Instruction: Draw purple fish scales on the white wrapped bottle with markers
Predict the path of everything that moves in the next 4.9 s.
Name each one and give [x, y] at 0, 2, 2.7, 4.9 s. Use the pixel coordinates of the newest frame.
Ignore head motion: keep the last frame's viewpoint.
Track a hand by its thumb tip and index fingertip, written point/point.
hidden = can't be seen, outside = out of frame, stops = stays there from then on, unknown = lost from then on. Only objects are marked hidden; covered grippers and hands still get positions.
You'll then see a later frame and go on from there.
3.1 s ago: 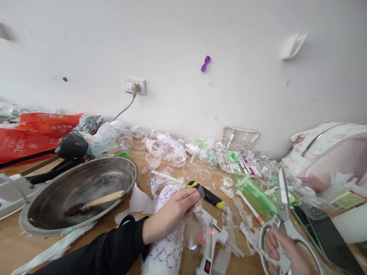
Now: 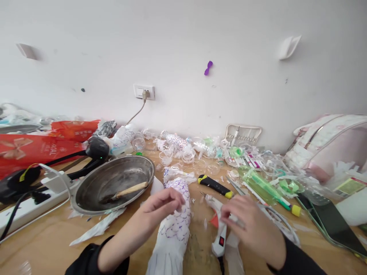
white tissue roll: [353, 209] outside [263, 270] outside
left hand: [182, 201]/[180, 210] [178, 245]/[171, 256] outside unknown
right hand: [222, 214]/[225, 220] outside [250, 251]/[241, 212] outside

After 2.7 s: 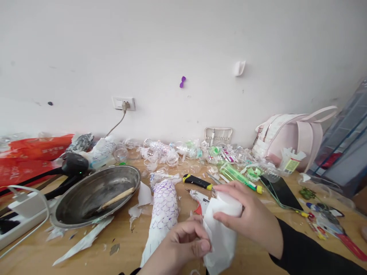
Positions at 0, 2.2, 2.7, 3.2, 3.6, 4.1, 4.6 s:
white tissue roll: [224, 222] [299, 167] [296, 175] [293, 170] stops
white tissue sheet: hidden hidden hidden [172, 239] [199, 225] [204, 206] [211, 213]
right hand: [217, 214]/[212, 191] [296, 164]/[304, 163] [294, 164]/[299, 168] [274, 158]/[278, 155] [200, 216]/[205, 223] [211, 196]/[218, 203] [216, 203]/[210, 209]

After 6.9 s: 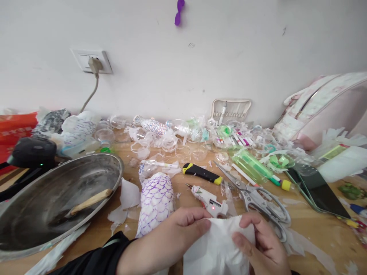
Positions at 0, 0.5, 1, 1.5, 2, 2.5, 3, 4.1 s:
white tissue sheet: [218, 247] [218, 248] [219, 248] [214, 249] [212, 252] [212, 247] [209, 249] [211, 250]
left hand: [215, 223]/[214, 232] [216, 226]/[215, 230] [219, 240]/[222, 238] [218, 228]/[219, 225] [211, 208]/[214, 231] [216, 236]/[206, 220] [205, 242]/[200, 235] unknown

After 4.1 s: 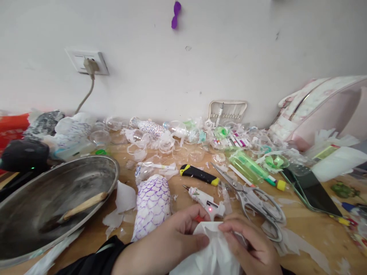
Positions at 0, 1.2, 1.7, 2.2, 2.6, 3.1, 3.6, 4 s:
white tissue sheet: [208, 252] [206, 255] [210, 254] [210, 253] [210, 250] [210, 253] [217, 249] [225, 249]
right hand: [225, 231]/[220, 234] [224, 232]/[215, 234] [229, 225]/[221, 222] [221, 228]/[215, 231] [223, 227]/[218, 230] [227, 242]/[216, 236] [226, 220]/[230, 237] [233, 220]/[237, 239]

